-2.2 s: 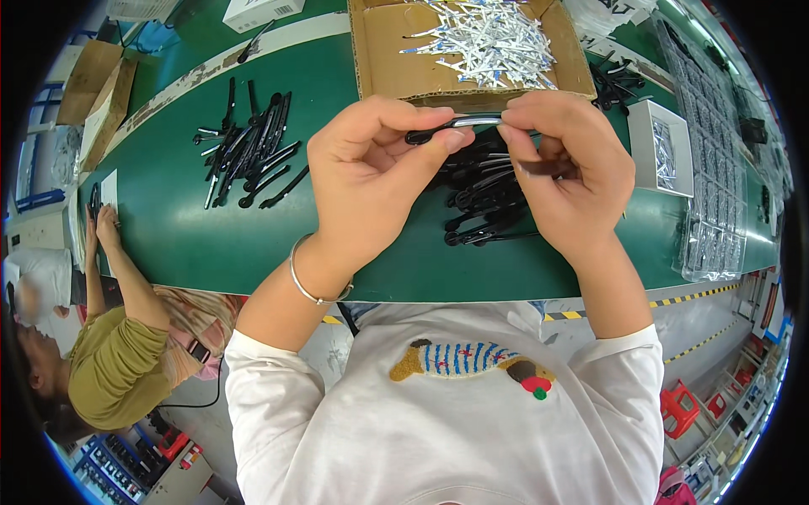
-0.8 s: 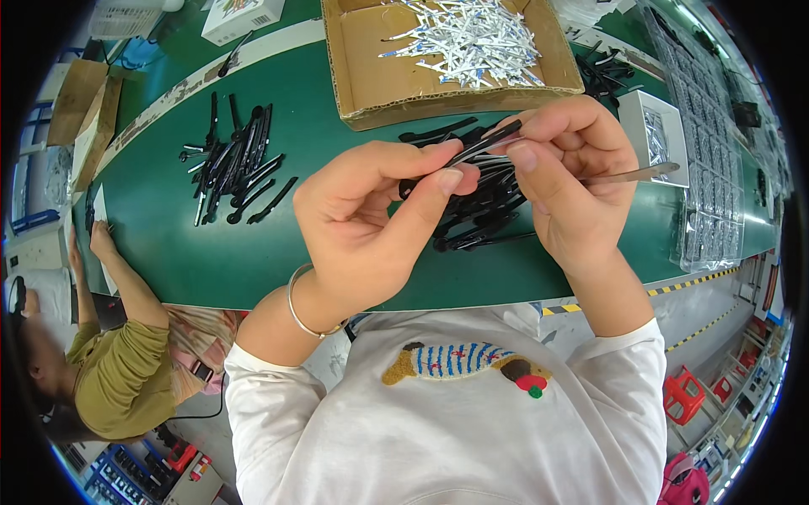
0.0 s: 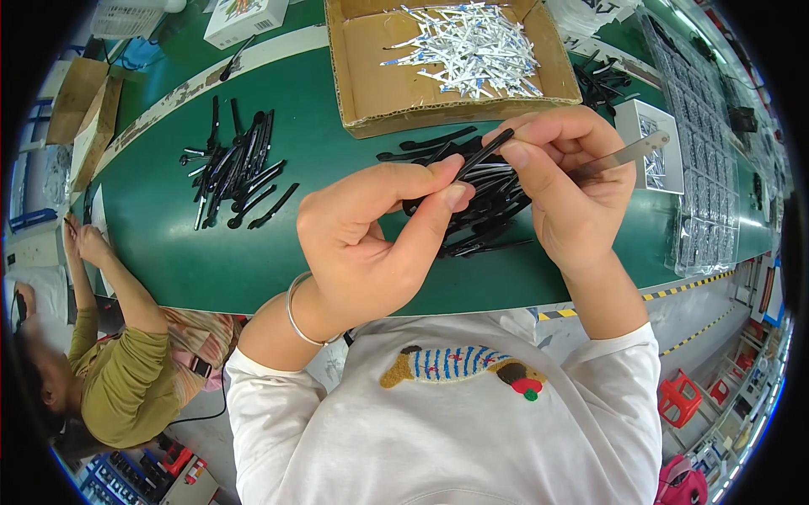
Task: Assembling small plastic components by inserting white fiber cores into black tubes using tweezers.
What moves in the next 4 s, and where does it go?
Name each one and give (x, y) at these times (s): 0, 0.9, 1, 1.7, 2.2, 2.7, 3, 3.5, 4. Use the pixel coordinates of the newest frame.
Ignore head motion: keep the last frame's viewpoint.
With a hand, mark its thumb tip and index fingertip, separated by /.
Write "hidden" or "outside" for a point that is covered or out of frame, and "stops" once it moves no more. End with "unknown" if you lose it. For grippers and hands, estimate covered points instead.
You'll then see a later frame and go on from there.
metal tweezers: (604, 162) (616, 180) (617, 180) (613, 187) (580, 149) (587, 158) (558, 163) (548, 168) (545, 166)
black plastic arm with round end: (463, 169) (477, 189) (478, 188) (476, 188) (475, 189) (470, 189) (457, 176) (462, 183) (462, 183)
left hand: (445, 191)/(450, 169) (435, 214)/(444, 185) (437, 214)/(446, 185) (439, 210)/(447, 189) (440, 215)/(449, 195) (457, 210)/(462, 191) (453, 188)/(447, 170) (441, 198)/(440, 187) (448, 198)/(451, 188)
right hand: (507, 149)/(521, 134) (515, 180)/(538, 163) (518, 178)/(539, 159) (514, 171)/(535, 154) (529, 177)/(535, 147) (512, 166)/(523, 150) (484, 178)/(482, 153) (486, 183)/(484, 166) (481, 179)/(477, 171)

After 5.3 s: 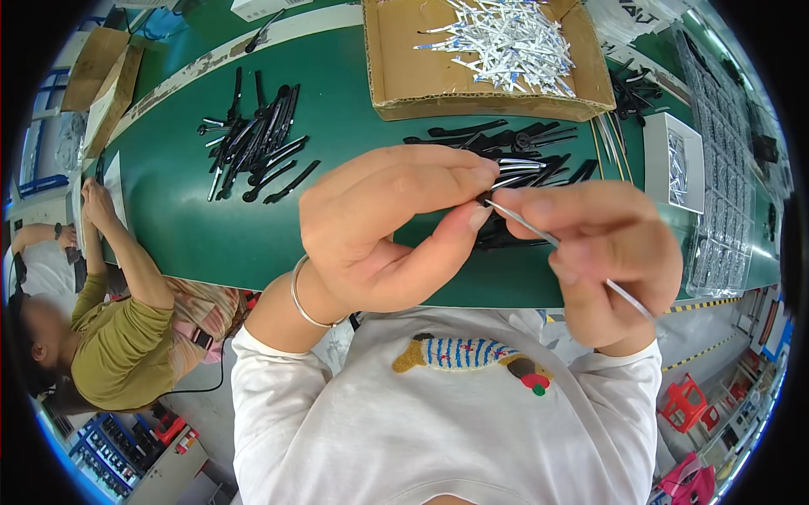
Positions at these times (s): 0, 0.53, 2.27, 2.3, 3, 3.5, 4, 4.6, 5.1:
metal tweezers: (571, 256) (565, 284) (593, 262) (591, 261) (670, 252) (575, 284) (532, 202) (524, 211) (512, 209)
black plastic arm with round end: (485, 198) (488, 204) (491, 206) (490, 210) (455, 181) (476, 191) (432, 177) (451, 198) (463, 200)
left hand: (458, 196)/(466, 172) (458, 207)/(476, 180) (458, 202)/(480, 186) (456, 203)/(478, 187) (434, 186)/(445, 164) (480, 211)/(494, 176) (437, 186)/(439, 158) (451, 202)/(449, 180) (445, 202)/(464, 184)
right hand: (563, 255)/(571, 248) (537, 265)/(543, 273) (550, 240)/(559, 243) (551, 243)/(562, 248) (592, 215)/(586, 200) (502, 214)/(523, 203) (563, 202)/(552, 191) (561, 217)/(553, 201) (552, 234)/(549, 200)

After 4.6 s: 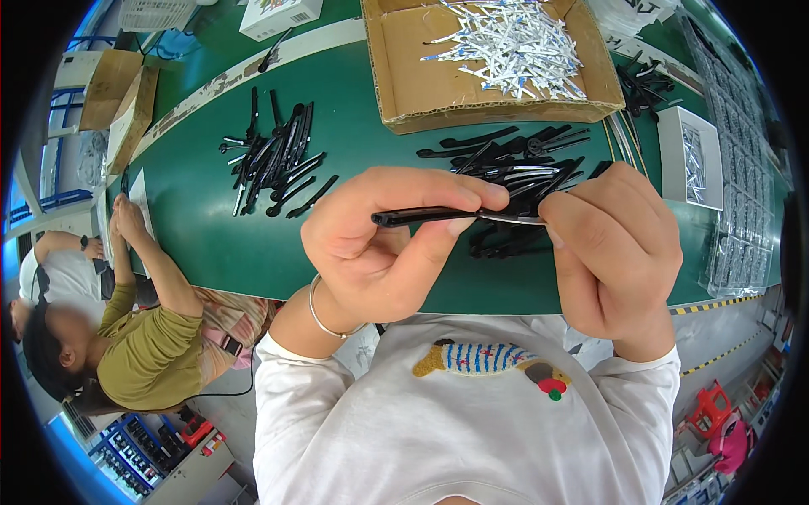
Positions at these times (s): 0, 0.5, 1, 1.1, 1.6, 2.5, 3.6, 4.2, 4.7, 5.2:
metal tweezers: (531, 221) (521, 219) (572, 266) (583, 249) (593, 217) (519, 270) (536, 187) (568, 130) (576, 188) (539, 160)
black plastic arm with round end: (455, 213) (472, 213) (452, 189) (452, 180) (462, 169) (469, 243) (475, 242) (302, 208) (290, 194) (290, 194)
black plastic arm with round end: hidden hidden hidden hidden hidden hidden hidden hidden (489, 189) (482, 171)
left hand: (455, 216)/(452, 195) (453, 215)/(469, 197) (457, 208)/(451, 189) (453, 198)/(448, 184) (451, 187)/(459, 176) (461, 250)/(473, 242) (486, 272)/(466, 252) (301, 216)/(293, 207) (454, 185)/(471, 195) (480, 168)/(484, 157)
right hand: (570, 224)/(559, 210) (562, 241)/(556, 209) (515, 245)/(524, 195) (510, 235)/(516, 199) (518, 217)/(525, 203) (498, 233)/(491, 221) (489, 234)/(460, 173) (560, 149)/(555, 134) (521, 183)/(512, 158) (517, 166)/(525, 166)

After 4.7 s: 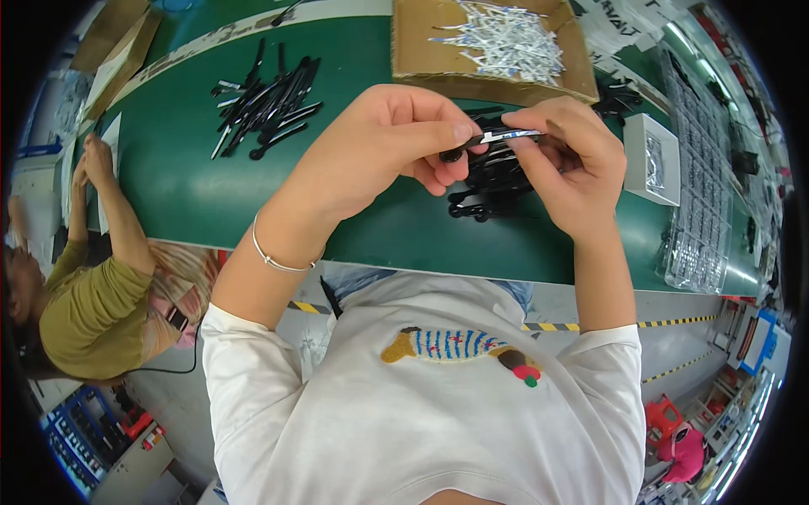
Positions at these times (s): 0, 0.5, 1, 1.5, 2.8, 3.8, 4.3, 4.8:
metal tweezers: (562, 145) (536, 116) (660, 87) (669, 142) (614, 123) (562, 113) (577, 125) (617, 138)
black plastic arm with round end: (490, 136) (487, 121) (479, 96) (482, 109) (486, 94) (487, 115) (484, 104) (502, 125)
thin silver insert strip: hidden hidden hidden hidden (550, 112) (516, 117) (503, 106) (516, 125)
left hand: (466, 124)/(473, 141) (482, 122)/(489, 111) (451, 104)/(458, 88) (457, 113)/(466, 98) (454, 110)/(456, 84) (469, 124)/(473, 108) (463, 112)/(462, 92) (485, 138)/(494, 122)
right hand: (514, 141)/(513, 114) (517, 121)/(526, 117) (578, 58)/(571, 51) (655, 152)/(662, 152) (556, 112)/(563, 101) (514, 125)/(524, 94) (520, 127)/(533, 101) (545, 128)/(550, 93)

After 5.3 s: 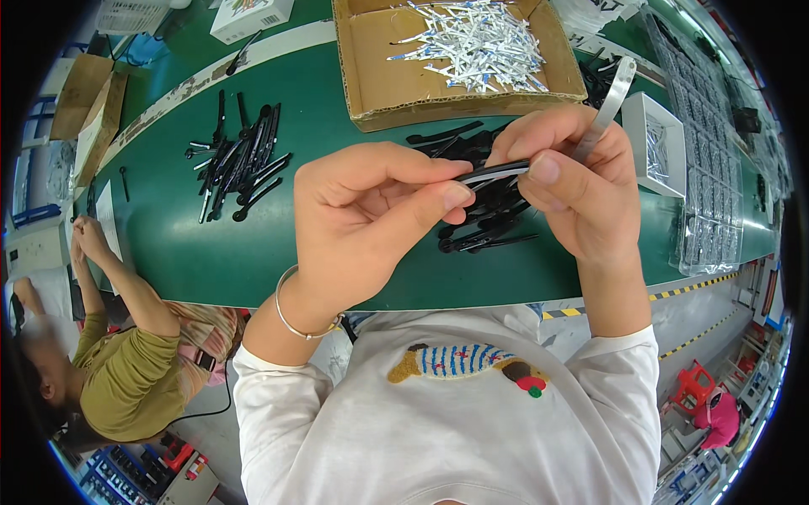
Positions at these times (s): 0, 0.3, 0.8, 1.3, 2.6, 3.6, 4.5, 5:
metal tweezers: (592, 136) (593, 139) (607, 154) (609, 160) (598, 142) (626, 188) (580, 139) (546, 153)
black plastic arm with round end: (470, 175) (471, 178) (465, 185) (465, 183) (473, 180) (483, 197) (470, 198) (459, 178)
thin silver insert strip: (488, 175) (489, 179) (485, 179) (479, 181) (489, 177) (498, 192) hidden hidden
left hand: (449, 193)/(457, 170) (449, 195)/(457, 173) (443, 200)/(445, 178) (441, 202)/(438, 183) (451, 202)/(455, 183) (450, 216)/(453, 193) (452, 214)/(451, 193) (450, 193)/(444, 185)
right hand: (530, 165)/(517, 147) (535, 167)/(515, 150) (536, 170)/(531, 146) (521, 181)/(531, 152) (515, 163)/(533, 141) (520, 193)/(549, 171) (517, 177)/(516, 155) (481, 177)/(487, 165)

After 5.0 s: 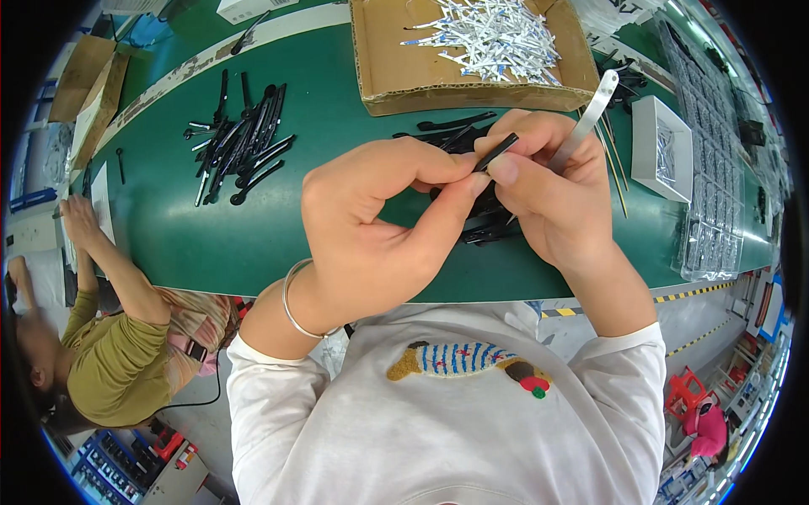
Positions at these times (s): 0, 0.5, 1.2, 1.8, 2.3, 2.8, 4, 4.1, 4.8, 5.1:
metal tweezers: (569, 145) (574, 144) (588, 149) (591, 157) (580, 158) (573, 157) (590, 171) (596, 167) (559, 274) (567, 273)
black plastic arm with round end: (478, 165) (481, 174) (485, 180) (497, 198) (495, 192) (482, 187) (454, 186) (452, 186) (465, 193) (471, 191)
left hand: (466, 181)/(462, 172) (470, 189)/(463, 180) (473, 196)/(466, 192) (481, 214)/(476, 212) (470, 204)/(479, 202) (466, 201)/(463, 194) (433, 190)/(444, 160) (431, 190)/(444, 160) (434, 194)/(455, 169) (437, 192)/(460, 168)
right hand: (501, 166)/(508, 154) (508, 164)/(506, 155) (519, 160)/(512, 158) (531, 184)/(515, 165) (524, 183)/(523, 164) (504, 178)/(513, 166) (634, 132)/(562, 147) (617, 134)/(567, 149) (506, 270)/(535, 254) (508, 263)/(532, 247)

